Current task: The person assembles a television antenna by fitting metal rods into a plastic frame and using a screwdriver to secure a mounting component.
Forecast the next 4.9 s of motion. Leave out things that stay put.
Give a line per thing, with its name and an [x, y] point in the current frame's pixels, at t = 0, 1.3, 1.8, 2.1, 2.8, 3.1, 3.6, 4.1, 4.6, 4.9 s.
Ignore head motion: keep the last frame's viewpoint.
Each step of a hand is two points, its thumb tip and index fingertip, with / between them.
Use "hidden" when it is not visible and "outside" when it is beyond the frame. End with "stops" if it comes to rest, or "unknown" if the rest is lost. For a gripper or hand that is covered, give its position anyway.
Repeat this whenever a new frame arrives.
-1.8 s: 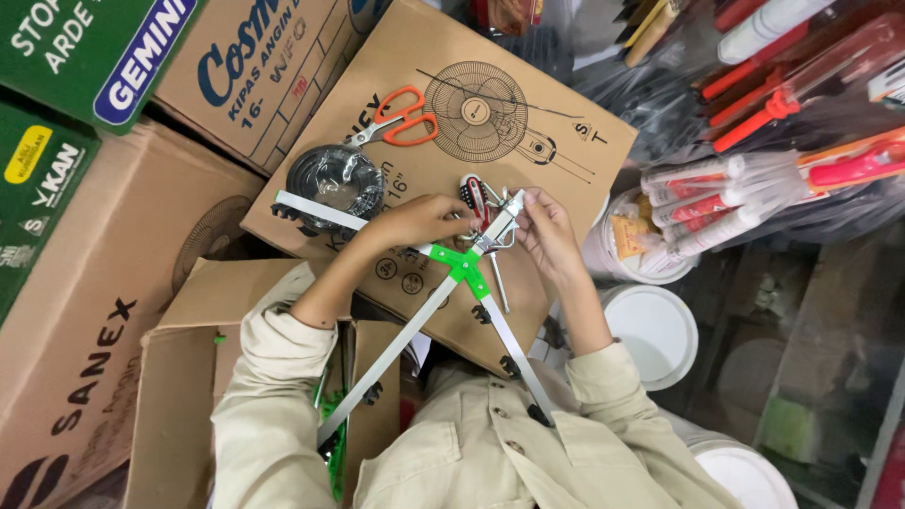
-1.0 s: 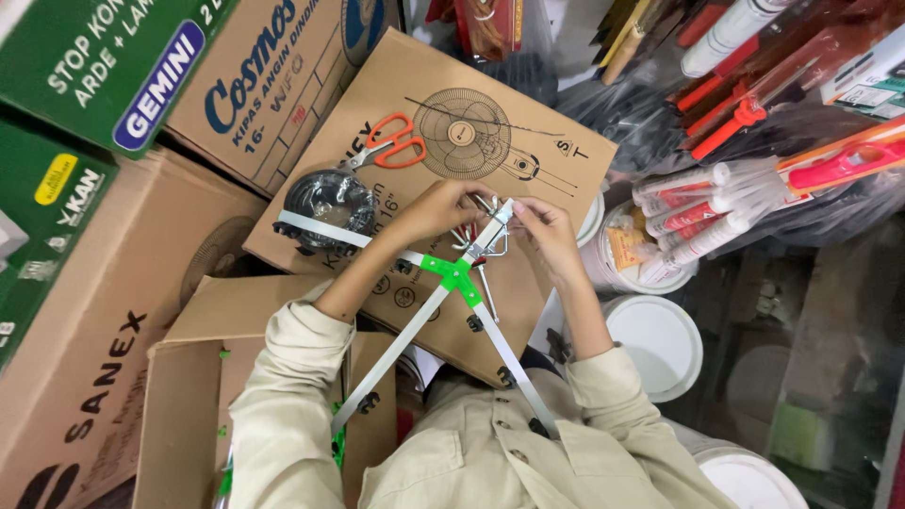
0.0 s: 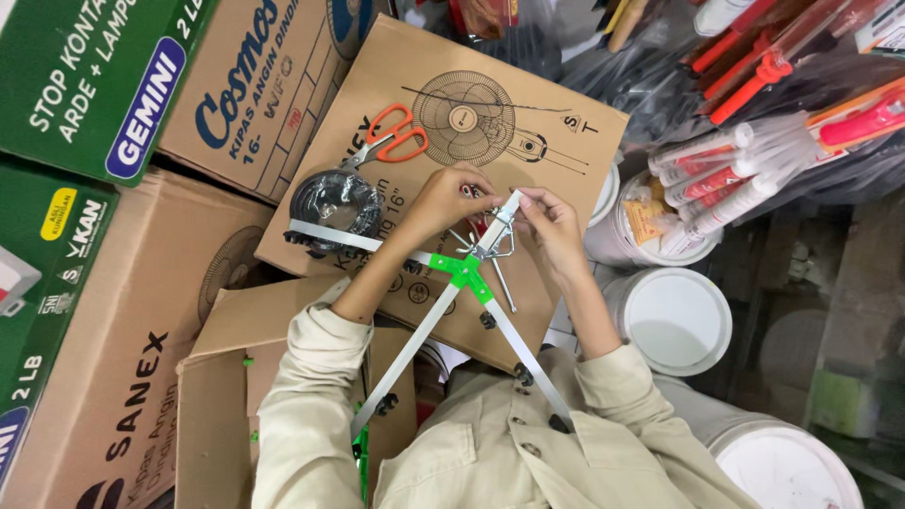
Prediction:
left hand: [498, 203]/[492, 195] [497, 187]/[484, 177] [494, 207]/[494, 179] [494, 215]/[498, 179] [489, 183]/[492, 176] [495, 205]/[505, 194] [486, 212]/[489, 197] [491, 207]/[491, 189] [497, 200]/[489, 184] [493, 214]/[485, 186]
right hand: [525, 201]/[515, 192] [512, 208]/[513, 195] [513, 208]/[513, 193] [514, 209]/[514, 194] [514, 210]/[516, 194] [515, 211]/[515, 194] [512, 213]/[513, 193] [520, 205]/[512, 193] [513, 213]/[513, 192] [513, 213]/[513, 196]

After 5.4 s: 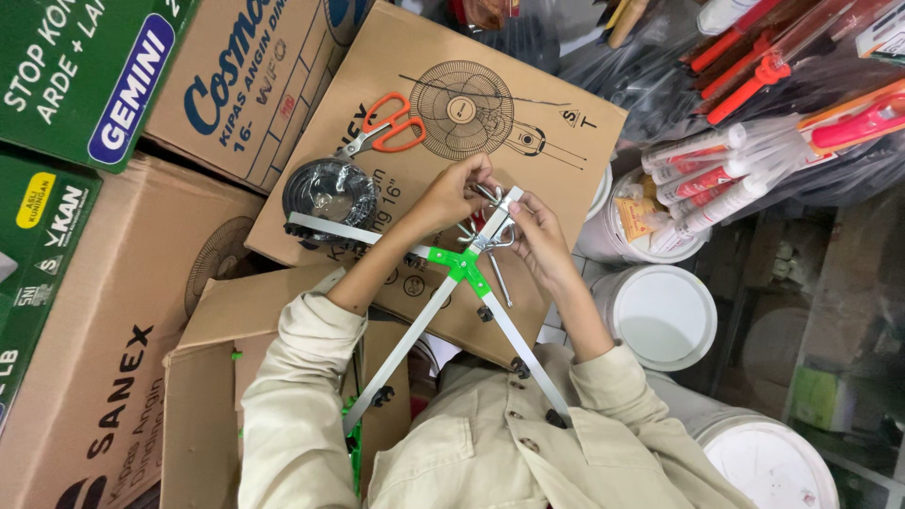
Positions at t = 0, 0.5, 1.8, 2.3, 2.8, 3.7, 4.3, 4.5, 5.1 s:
left hand: [487, 207]/[482, 182] [488, 207]/[474, 189] [499, 187]/[489, 194] [494, 194]/[486, 195] [488, 206]/[482, 181] [490, 205]/[501, 192] [480, 205]/[482, 197] [483, 206]/[483, 197] [497, 194]/[487, 183]

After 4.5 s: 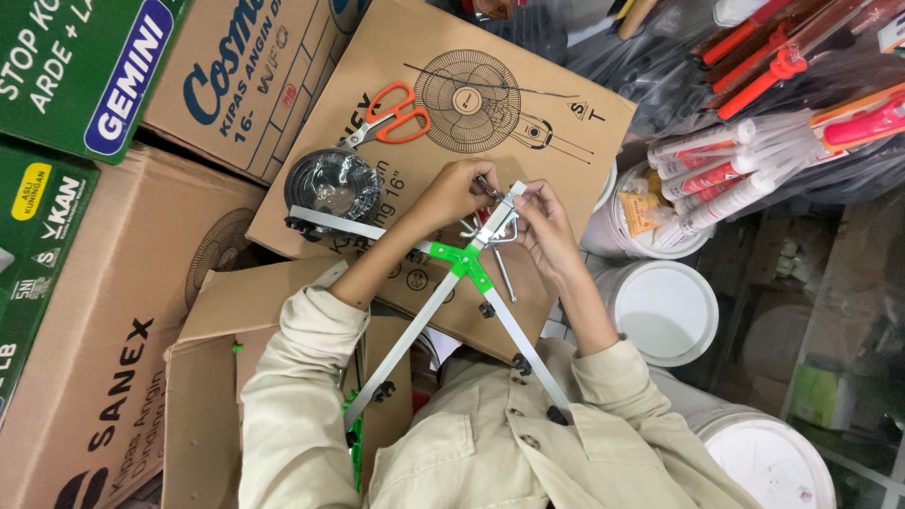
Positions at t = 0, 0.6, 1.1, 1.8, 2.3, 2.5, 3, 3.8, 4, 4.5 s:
left hand: [488, 200]/[489, 191] [504, 189]/[493, 176] [497, 205]/[490, 181] [496, 202]/[508, 175] [491, 202]/[498, 189] [491, 201]/[498, 188] [491, 203]/[498, 190] [485, 201]/[488, 188] stops

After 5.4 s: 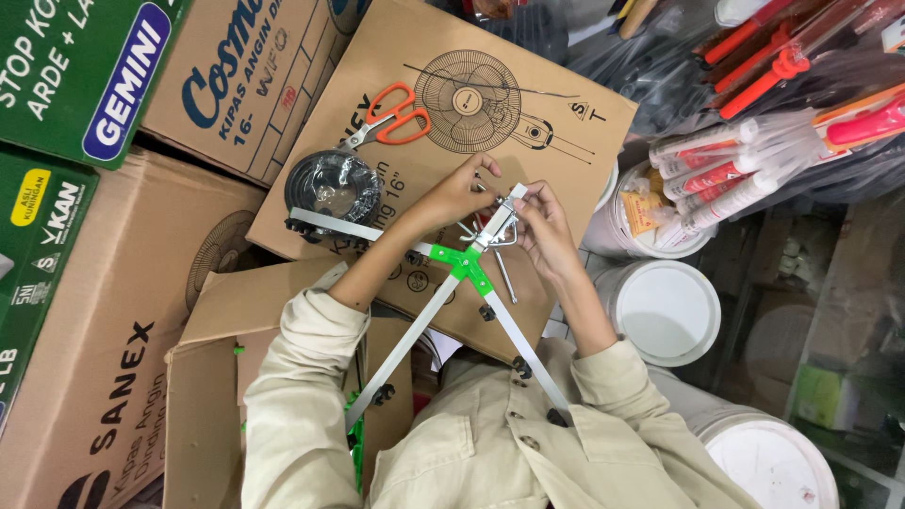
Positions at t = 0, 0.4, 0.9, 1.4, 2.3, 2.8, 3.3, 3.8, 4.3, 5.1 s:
left hand: [496, 198]/[496, 175] [495, 204]/[497, 179] [497, 197]/[500, 192] [497, 194]/[502, 192] [489, 197]/[467, 154] [491, 198]/[480, 158] [476, 226]/[483, 210] [477, 232]/[485, 217] [484, 200]/[484, 193] [486, 205]/[481, 203]
right hand: [519, 201]/[523, 195] [519, 201]/[523, 197] [520, 200]/[525, 196] [520, 201]/[521, 194] [529, 194]/[529, 175] [515, 207]/[508, 190] [532, 191]/[525, 174] [528, 198]/[520, 187] [517, 208]/[507, 191] [513, 208]/[502, 190]

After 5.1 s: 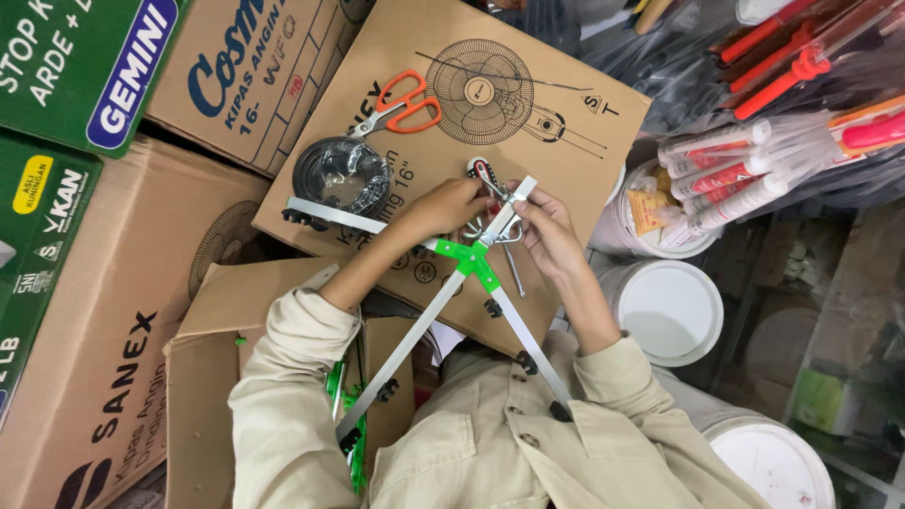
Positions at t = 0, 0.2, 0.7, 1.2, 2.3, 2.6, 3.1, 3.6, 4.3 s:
left hand: [491, 200]/[486, 198] [488, 199]/[478, 206] [496, 175]/[490, 206] [502, 186]/[489, 214] [496, 200]/[509, 188] [492, 203]/[507, 184] [494, 205]/[504, 188] [496, 216]/[488, 182] [504, 234]/[501, 173]
right hand: [518, 204]/[508, 185] [517, 202]/[505, 185] [513, 200]/[504, 177] [523, 189]/[503, 184] [529, 189]/[505, 190] [534, 188]/[514, 189] [530, 191]/[524, 190] [519, 186]/[515, 176] [533, 167]/[489, 175]

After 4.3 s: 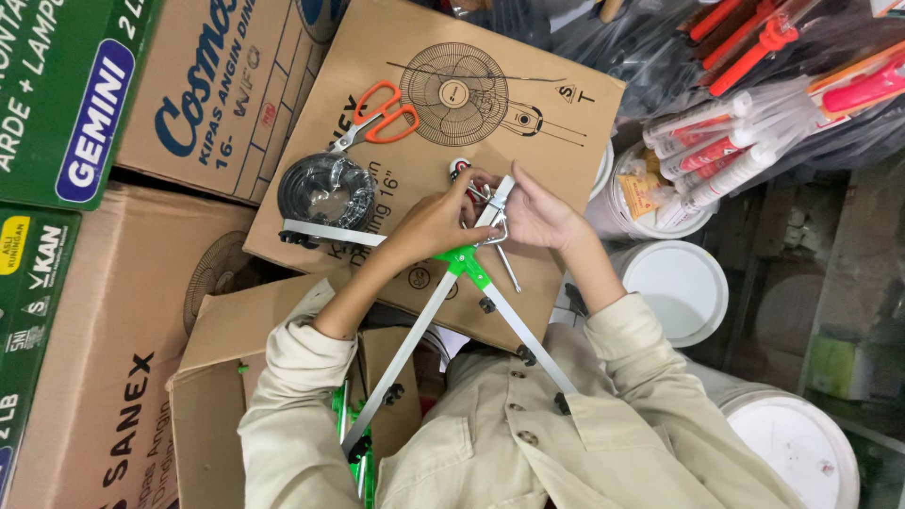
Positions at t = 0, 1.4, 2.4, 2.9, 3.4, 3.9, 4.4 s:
screwdriver with stars-and-stripes handle: [482, 215] [479, 215] [525, 203] [535, 199] [490, 197] [527, 188] [515, 176]
left hand: [493, 237]/[485, 177] [498, 246]/[483, 193] [489, 227]/[486, 188] [490, 228]/[494, 175] [497, 218]/[497, 171] [487, 248]/[501, 180] [487, 247]/[499, 186]
right hand: [516, 167]/[473, 179] [490, 183]/[488, 198] [521, 179]/[496, 185] [522, 181]/[536, 138] [485, 186]/[484, 159] [538, 159]/[532, 147] [509, 193]/[516, 155]

